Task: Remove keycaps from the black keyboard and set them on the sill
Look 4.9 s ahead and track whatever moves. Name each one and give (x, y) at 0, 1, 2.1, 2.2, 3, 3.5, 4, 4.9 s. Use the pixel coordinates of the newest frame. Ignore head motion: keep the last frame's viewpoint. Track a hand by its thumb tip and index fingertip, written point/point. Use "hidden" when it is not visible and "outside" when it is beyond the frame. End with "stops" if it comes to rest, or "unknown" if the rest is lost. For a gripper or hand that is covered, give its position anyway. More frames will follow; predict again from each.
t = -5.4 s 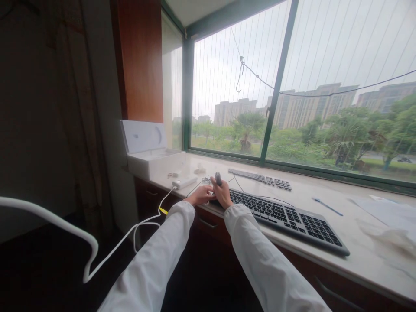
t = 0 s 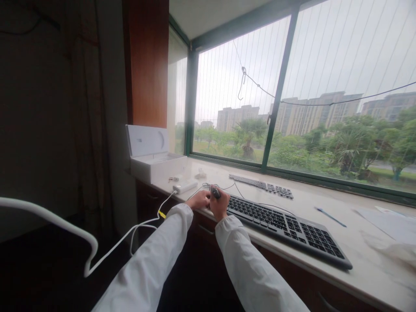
dark utility knife: (215, 192) (325, 203) (309, 202) (310, 202) (314, 207) (314, 208) (312, 207) (306, 201)
right hand: (212, 187)/(210, 197) (317, 200)/(319, 210) (305, 201)/(307, 206) (306, 202)/(308, 207) (309, 207)/(311, 212) (309, 207)/(311, 213) (309, 207)/(310, 213) (305, 198)/(305, 201)

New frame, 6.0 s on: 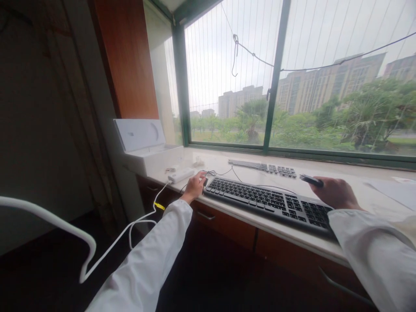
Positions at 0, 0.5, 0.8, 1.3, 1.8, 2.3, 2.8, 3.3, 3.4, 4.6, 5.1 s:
dark utility knife: (313, 181) (313, 182) (314, 182) (312, 182) (312, 182) (307, 179) (304, 179) (306, 179) (307, 180) (310, 181) (310, 181)
black keycap: (205, 182) (205, 180) (206, 181) (208, 182) (210, 184) (212, 185) (213, 182) (218, 183) (219, 183) hidden hidden
left hand: (204, 179)/(207, 174) (203, 177)/(207, 174) (204, 177)/(207, 174) (209, 181)/(211, 179) (214, 184)/(210, 181) (215, 184)/(213, 178) (212, 182)/(212, 180) (213, 184)/(214, 182) (215, 185)/(214, 183) (226, 164)/(226, 162) (227, 164)/(225, 159)
right hand: (311, 182)/(311, 186) (310, 183)/(312, 187) (310, 183)/(313, 188) (311, 183)/(312, 187) (309, 182)/(311, 188) (305, 180)/(306, 181) (303, 179)/(301, 181) (304, 179)/(304, 183) stops

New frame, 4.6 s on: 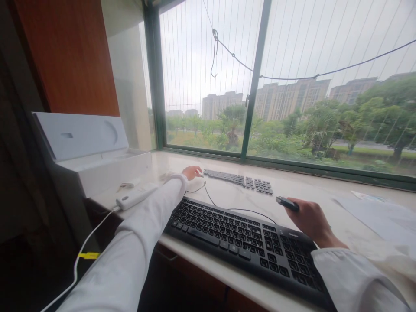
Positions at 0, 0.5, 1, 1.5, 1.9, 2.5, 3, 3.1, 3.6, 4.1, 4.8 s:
dark utility knife: (289, 205) (289, 205) (289, 205) (289, 204) (290, 204) (307, 201) (323, 236) (312, 235) (282, 221) (284, 222) (283, 219)
left hand: (200, 176)/(201, 174) (202, 176)/(201, 169) (204, 175)/(202, 169) (204, 175)/(202, 169) (202, 173)/(199, 167) (240, 217)/(240, 217) (246, 259)/(247, 251) (246, 258)/(248, 252) (245, 252)/(246, 251) stops
right hand: (284, 203)/(283, 206) (283, 201)/(283, 207) (284, 202)/(282, 205) (286, 204)/(281, 202) (285, 202)/(283, 204) (296, 196)/(304, 213) (291, 220)/(301, 248) (282, 220)/(290, 246) (263, 212)/(268, 232) (261, 213)/(269, 232) (263, 212)/(269, 228)

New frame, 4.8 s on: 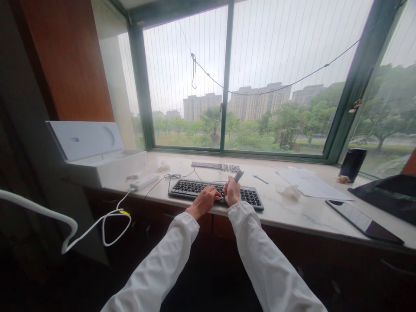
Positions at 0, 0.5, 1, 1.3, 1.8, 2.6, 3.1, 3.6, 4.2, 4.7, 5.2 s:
dark utility knife: (238, 177) (230, 178) (222, 180) (218, 186) (228, 189) (248, 173) (247, 173) (245, 175) stops
black keycap: hidden hidden hidden hidden hidden (216, 194) (216, 192) (218, 176) hidden hidden hidden
left hand: (219, 197)/(220, 198) (219, 197)/(220, 198) (216, 198)/(217, 200) (214, 197)/(213, 201) (218, 197)/(218, 196) (216, 197)/(220, 192) (216, 195)/(217, 190) (218, 178)/(218, 176) (217, 169)/(217, 168) stops

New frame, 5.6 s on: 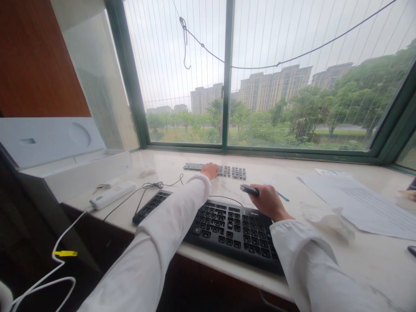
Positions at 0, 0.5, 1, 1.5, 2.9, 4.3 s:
dark utility knife: (250, 190) (252, 189) (271, 180) (243, 203) (218, 192) hidden
left hand: (217, 175)/(217, 173) (216, 172)/(216, 170) (204, 207)/(206, 206) (197, 234)/(200, 230) (196, 232)/(198, 228) (194, 228)/(194, 217)
right hand: (248, 189)/(249, 196) (249, 187)/(250, 195) (261, 176)/(265, 191) (225, 194)/(226, 213) (205, 190)/(212, 202) unknown

